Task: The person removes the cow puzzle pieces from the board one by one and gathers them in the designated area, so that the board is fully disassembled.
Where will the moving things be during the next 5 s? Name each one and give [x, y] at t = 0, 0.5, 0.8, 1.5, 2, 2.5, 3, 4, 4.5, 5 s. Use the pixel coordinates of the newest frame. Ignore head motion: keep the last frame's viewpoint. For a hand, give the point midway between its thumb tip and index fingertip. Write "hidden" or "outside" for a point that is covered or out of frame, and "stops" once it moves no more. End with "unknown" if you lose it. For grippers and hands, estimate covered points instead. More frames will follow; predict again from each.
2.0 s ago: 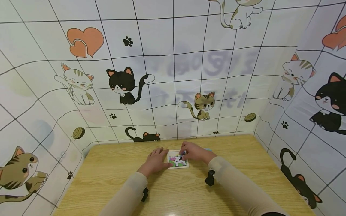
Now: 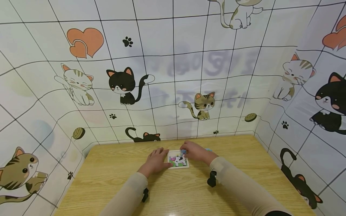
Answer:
blue sky puzzle piece: [184, 152] [185, 152] [187, 149] [194, 146] [200, 142] [207, 142] [212, 141] [217, 142] [219, 147] [217, 150]
right hand: [184, 154] [187, 154] [188, 151] [194, 147] [200, 143] [208, 143] [213, 142] [219, 143] [220, 147] [219, 151]

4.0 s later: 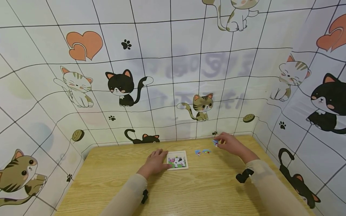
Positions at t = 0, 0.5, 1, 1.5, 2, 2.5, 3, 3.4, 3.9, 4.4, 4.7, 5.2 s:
blue sky puzzle piece: [216, 143] [217, 147] [216, 151] stops
right hand: [217, 143] [219, 148] [217, 152] [217, 150] [217, 150] [212, 148] [196, 153] [184, 156] [174, 159] [172, 161] stops

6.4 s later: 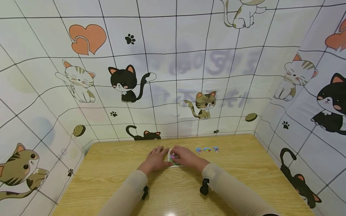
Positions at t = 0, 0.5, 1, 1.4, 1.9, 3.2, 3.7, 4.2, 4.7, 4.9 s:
pink cow-face puzzle piece: [173, 156] [174, 154] [178, 153] [182, 152] [190, 151] [201, 151] [203, 153] [202, 155] stops
right hand: [173, 158] [174, 156] [178, 154] [183, 152] [189, 151] [201, 152] [203, 154] [202, 156] stops

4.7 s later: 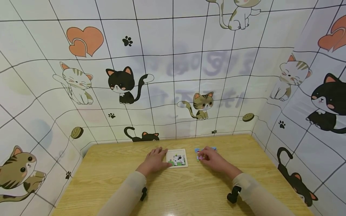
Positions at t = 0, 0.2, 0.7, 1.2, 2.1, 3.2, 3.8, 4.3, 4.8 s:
right hand: [201, 159] [201, 159] [201, 159] [201, 158] [189, 157] [178, 160] stops

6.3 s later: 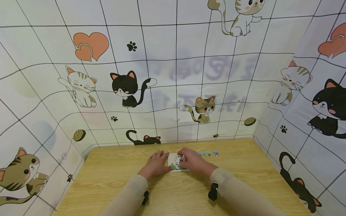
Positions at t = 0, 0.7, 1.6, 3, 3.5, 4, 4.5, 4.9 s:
white cow-body puzzle piece: [178, 160] [182, 155] [191, 151] [207, 150] [209, 152] [210, 156] [210, 160] [209, 162]
right hand: [180, 159] [184, 155] [193, 150] [209, 149] [212, 151] [213, 155] [212, 159] [212, 161]

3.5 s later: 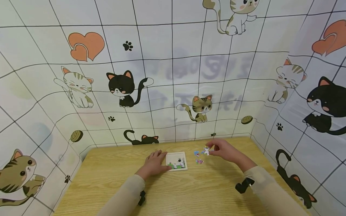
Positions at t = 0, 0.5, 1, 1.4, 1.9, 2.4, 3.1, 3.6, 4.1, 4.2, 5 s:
white cow-body puzzle piece: [207, 151] [208, 155] [208, 158] [207, 161] [207, 161] [207, 161] [206, 161] hidden hidden hidden hidden
right hand: [209, 150] [210, 154] [210, 157] [210, 160] [209, 160] [209, 160] [206, 159] [194, 157] [184, 161] [183, 161] [181, 162]

